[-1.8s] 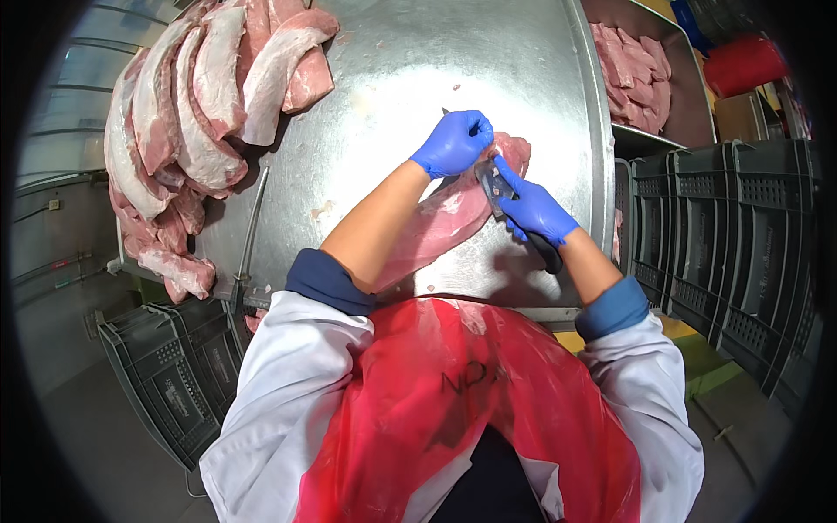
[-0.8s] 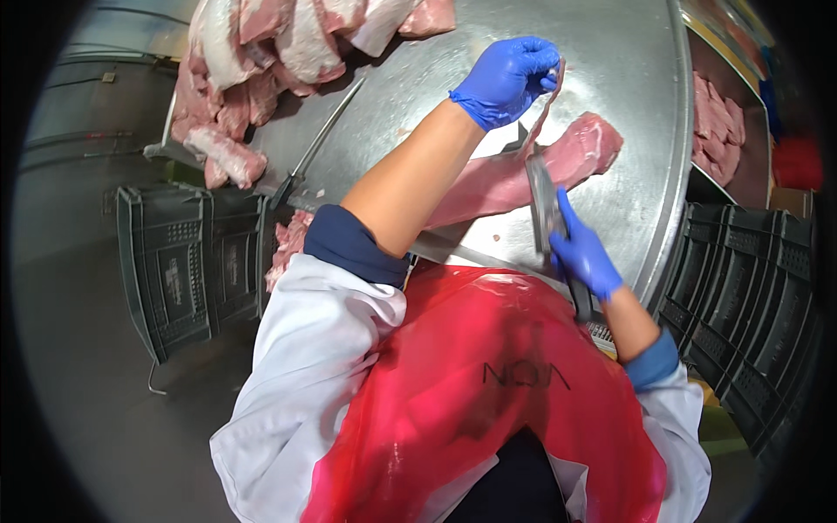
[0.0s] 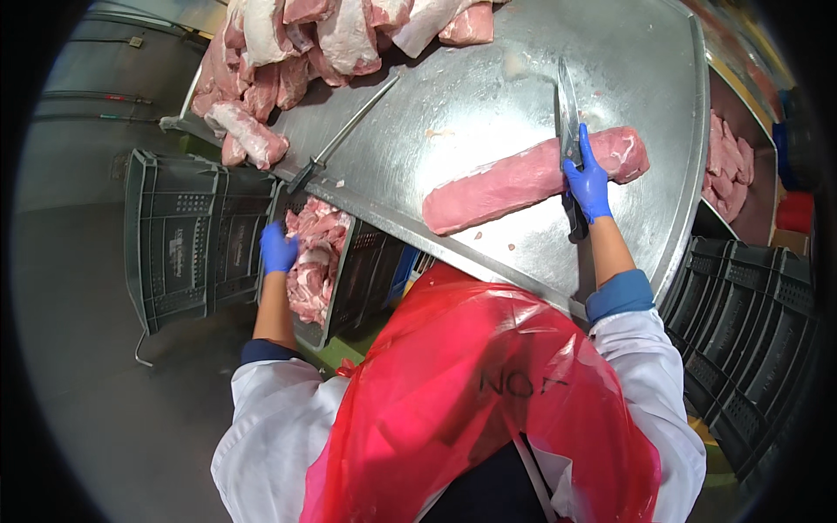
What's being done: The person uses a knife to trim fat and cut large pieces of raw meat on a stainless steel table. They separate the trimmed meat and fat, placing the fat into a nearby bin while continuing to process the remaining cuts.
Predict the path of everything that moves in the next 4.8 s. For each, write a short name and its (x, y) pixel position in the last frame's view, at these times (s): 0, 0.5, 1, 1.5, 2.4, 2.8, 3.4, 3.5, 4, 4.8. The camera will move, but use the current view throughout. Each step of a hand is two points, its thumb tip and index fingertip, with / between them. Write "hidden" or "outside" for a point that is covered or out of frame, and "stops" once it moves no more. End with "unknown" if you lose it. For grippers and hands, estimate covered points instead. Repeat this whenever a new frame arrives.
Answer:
large black-handled knife: (570, 144) (562, 137) (531, 174) (564, 249) (492, 243) (460, 237) (443, 155) (448, 209) (565, 124) (644, 271)
lean pink pork loin: (536, 177) (541, 145) (546, 141) (559, 152) (537, 149) (540, 141) (540, 141) (540, 141) (550, 141) (608, 149)
short strip of meat trimming: hidden hidden hidden hidden (483, 166) (393, 180) (419, 156) (387, 153) hidden hidden
left hand: (297, 238)/(285, 228) (471, 217)/(465, 175) (408, 181)/(405, 152) (524, 161)/(516, 155) (481, 147)/(483, 151) (310, 212)/(308, 214) (401, 163)/(401, 157) (376, 162)/(377, 155) (482, 186)/(476, 142) (651, 100)/(633, 58)
right hand: (563, 159)/(580, 124) (559, 148)/(578, 116) (521, 200)/(548, 167) (541, 280)/(584, 242) (493, 259)/(511, 217) (479, 259)/(476, 213) (446, 169)/(451, 134) (461, 216)/(455, 179) (568, 150)/(571, 111) (628, 308)/(653, 280)

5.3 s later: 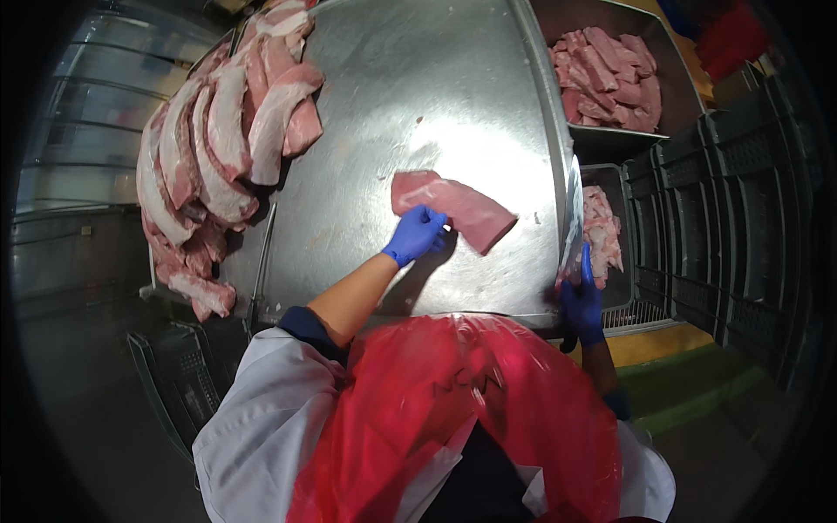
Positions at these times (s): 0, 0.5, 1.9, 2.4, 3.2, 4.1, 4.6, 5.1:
large black-handled knife: (573, 242) (475, 208) (455, 219) (471, 272) (549, 220) (557, 215) stops
lean pink pork loin: (454, 207) (467, 236) (467, 203) (462, 205) (462, 205) hidden hidden hidden
pork loin with white fat cap: (275, 118) (275, 118) (275, 118) (275, 118) (275, 118) (286, 95) (301, 139) (390, 212)
small chunk of pork: hidden hidden (442, 243) (408, 257) hidden hidden hidden hidden
left hand: (440, 211)/(422, 197) (442, 260)/(433, 262) (433, 228)/(426, 226) (387, 246)/(382, 246) (353, 293)/(340, 278) (300, 107)/(288, 96) (293, 145)/(299, 144) (403, 236)/(401, 193)
right hand: (562, 283)/(580, 253) (481, 239)/(490, 198) (487, 243)/(456, 208) (486, 273)/(460, 248) (541, 247)/(564, 212) (544, 252)/(572, 222) (544, 251)/(570, 221) (544, 245)/(572, 215)

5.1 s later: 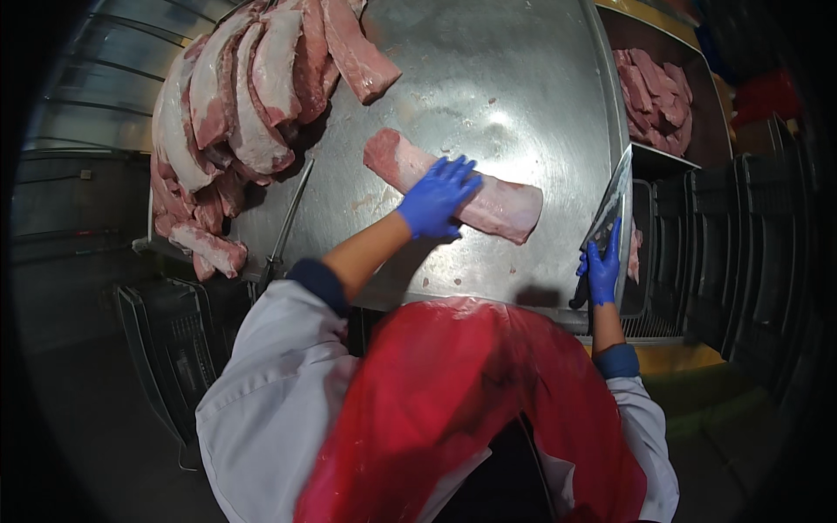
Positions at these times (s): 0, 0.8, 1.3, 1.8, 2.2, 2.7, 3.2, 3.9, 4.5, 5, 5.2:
large black-handled knife: (604, 220) (596, 215) (600, 217) (597, 217) (597, 218) (592, 218) (509, 85) (501, 141) (495, 275) (594, 299) (590, 281)
pork loin with white fat cap: (452, 187) (473, 53) (480, 189) (483, 163) (461, 175) (451, 146) (472, 134) (469, 138) (465, 132) (456, 125) (456, 125)
left hand: (458, 215)/(466, 170) (356, 70)/(409, 21) (489, 202)/(447, 159) (463, 181)/(476, 133) (467, 163)/(435, 132) (460, 125)/(434, 100) (479, 121)/(467, 88) (484, 120)/(469, 88) (479, 105)/(468, 75) (486, 182)/(486, 163) (496, 164)/(496, 141)
right hand: (588, 245)/(616, 221) (583, 243)/(612, 218) (583, 245)/(610, 222) (581, 242)/(609, 219) (582, 242)/(609, 219) (579, 245)/(597, 222) (511, 102)/(519, 79) (501, 150)/(512, 116) (512, 307)/(516, 265) (581, 331)/(604, 302) (585, 309)/(608, 269)

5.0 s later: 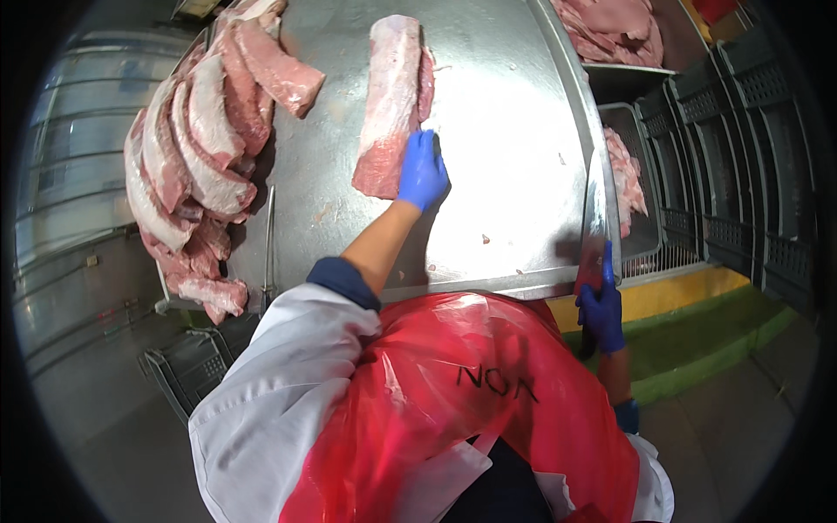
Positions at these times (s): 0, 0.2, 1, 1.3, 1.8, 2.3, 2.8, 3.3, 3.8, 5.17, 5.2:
large black-handled knife: (592, 248) (580, 231) (537, 173) (546, 166) (621, 243) (591, 217) (558, 205) (513, 200) (480, 169) (417, 225) (420, 225)
pork loin with white fat cap: (390, 107) (390, 107) (390, 107) (390, 107) (437, 100) (429, 196) (429, 196) (431, 199) (432, 198) (419, 200) (418, 201)
narrow reddish meat trimming: (426, 89) (427, 76) (283, 356) hidden hidden hidden hidden hidden hidden hidden hidden
long strip of pork fat: hidden hidden hidden hidden hidden hidden hidden hidden (470, 144) (382, 182) (380, 184)
left hand: (439, 155)/(434, 135) (442, 133)/(434, 109) (302, 357)/(298, 352) (373, 203)/(356, 184) (440, 130)/(451, 91) (487, 199)/(488, 186) (484, 180)/(481, 179) (470, 157)/(464, 160) (461, 146)/(456, 148) (349, 126)/(360, 133) (342, 126)/(351, 133)
right hand: (585, 288)/(605, 249) (582, 264)/(597, 212) (548, 205)/(553, 158) (553, 198)/(564, 153) (607, 267)/(637, 231) (581, 243)/(609, 205) (558, 231)/(575, 182) (519, 218)/(513, 168) (492, 189)/(474, 144) (432, 242)/(417, 200) (434, 243)/(418, 201)

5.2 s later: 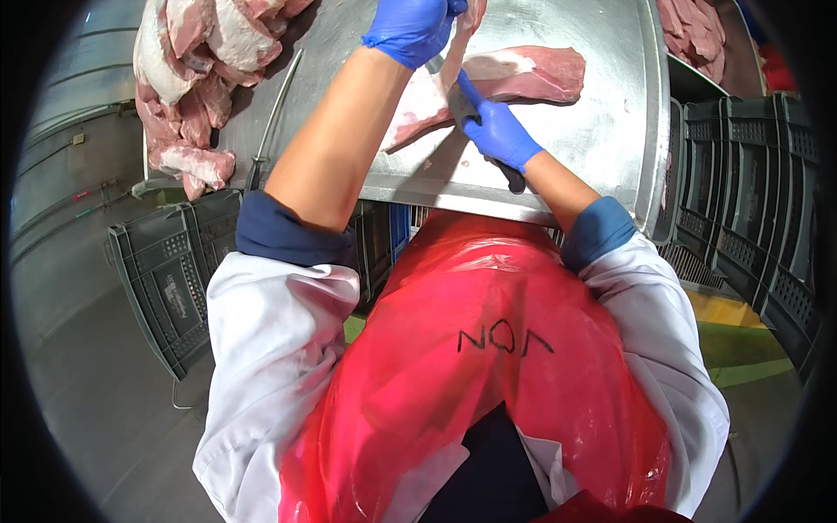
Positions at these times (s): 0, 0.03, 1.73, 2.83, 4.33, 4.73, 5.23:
large black-handled knife: (463, 111) (465, 113) (397, 186) (529, 51) (549, 63) (544, 82) (530, 128)
pork loin with white fat cap: (481, 81) (480, 82) (448, 90) (453, 65) (461, 61) (468, 64) (468, 82)
long strip of pork fat: (460, 39) (457, 40) (488, 14) hidden hidden hidden hidden
right hand: (475, 134)/(470, 87) (476, 136)/(470, 90) (374, 177)/(354, 132) (540, 73)/(533, 25) (556, 91)/(565, 50) (549, 124)/(561, 83) (524, 135)/(550, 99)

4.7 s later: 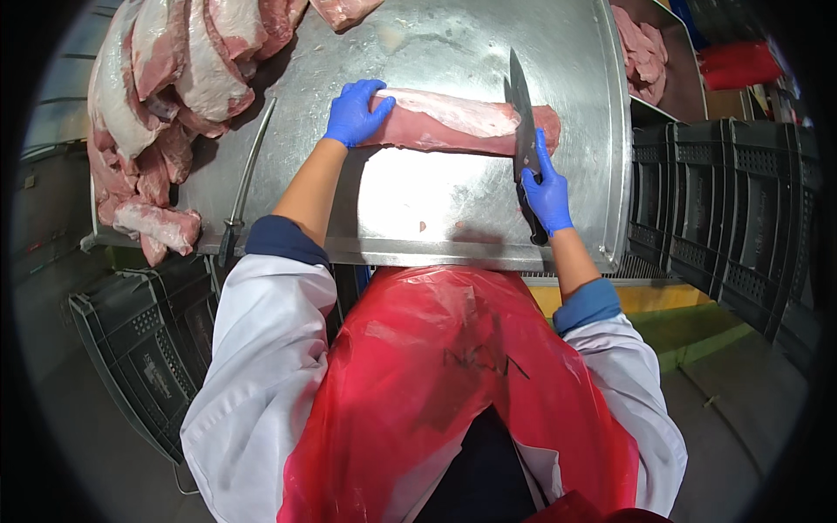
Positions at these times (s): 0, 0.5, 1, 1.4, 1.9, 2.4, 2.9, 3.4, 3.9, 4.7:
large black-handled knife: (524, 141) (512, 184) (568, 227) (530, 131) (505, 148) (498, 200) (473, 181) (441, 222) (411, 216) (489, 139)
pork loin with white fat cap: (454, 123) (454, 141) (470, 152) (451, 151) (461, 143) (448, 150) (450, 155) (456, 157) (450, 167) (460, 155)
pale strip of pork fat: hidden hidden hidden hidden (480, 102) (462, 112) (465, 131) (426, 148) (370, 180) (649, 165)
left hand: (388, 103)/(377, 86) (395, 149)/(381, 136) (450, 169)/(434, 150) (495, 117)/(481, 120) (484, 107)/(472, 115) (475, 98)/(468, 102) (483, 87)/(481, 94) (443, 72)/(441, 75) (352, 82)/(347, 83) (653, 235)/(664, 194)
right hand: (528, 180)/(540, 142) (507, 192)/(529, 156) (561, 253)/(582, 213) (525, 146)/(542, 110) (507, 178)/(510, 131) (504, 215)/(502, 171) (468, 189)/(473, 146) (445, 238)/(449, 192) (419, 236)/(420, 187) (491, 160)/(504, 119)

